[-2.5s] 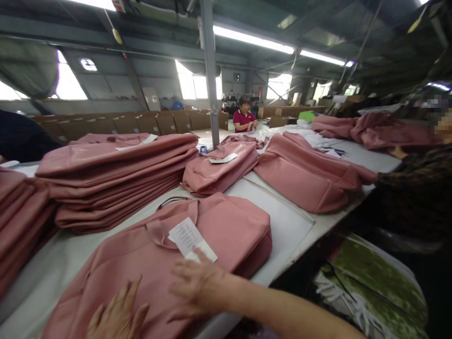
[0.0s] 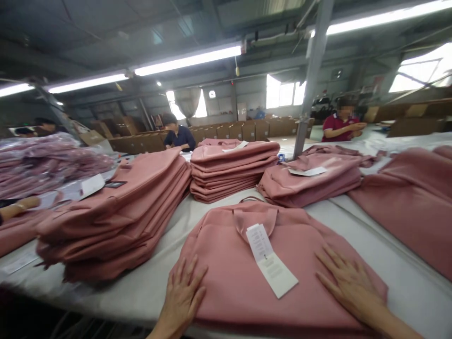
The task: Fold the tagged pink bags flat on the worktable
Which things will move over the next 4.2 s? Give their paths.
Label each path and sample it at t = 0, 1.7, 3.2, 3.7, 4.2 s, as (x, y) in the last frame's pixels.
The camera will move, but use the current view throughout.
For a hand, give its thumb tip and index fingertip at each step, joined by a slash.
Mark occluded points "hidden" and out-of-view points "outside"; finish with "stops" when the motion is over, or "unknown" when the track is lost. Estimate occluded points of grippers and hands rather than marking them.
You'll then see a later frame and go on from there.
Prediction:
pink bag with white tags: (268, 264) (257, 262) (271, 249) (269, 249) (263, 269)
left hand: (200, 285)/(204, 265) (260, 304)/(258, 274) unknown
right hand: (322, 274)/(318, 253) (346, 275)/(342, 263) (340, 270)/(350, 256) (345, 276)/(354, 259) (339, 317)/(323, 278)

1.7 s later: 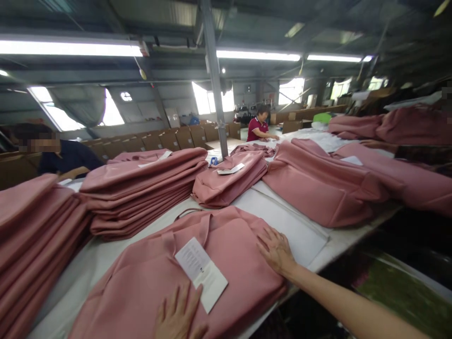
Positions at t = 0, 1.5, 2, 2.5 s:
pink bag with white tags: (191, 278) (206, 255) (205, 256) (199, 281)
right hand: (260, 245)/(258, 236) (257, 242)/(263, 227) (261, 245)/(265, 229) (258, 281)/(246, 257)

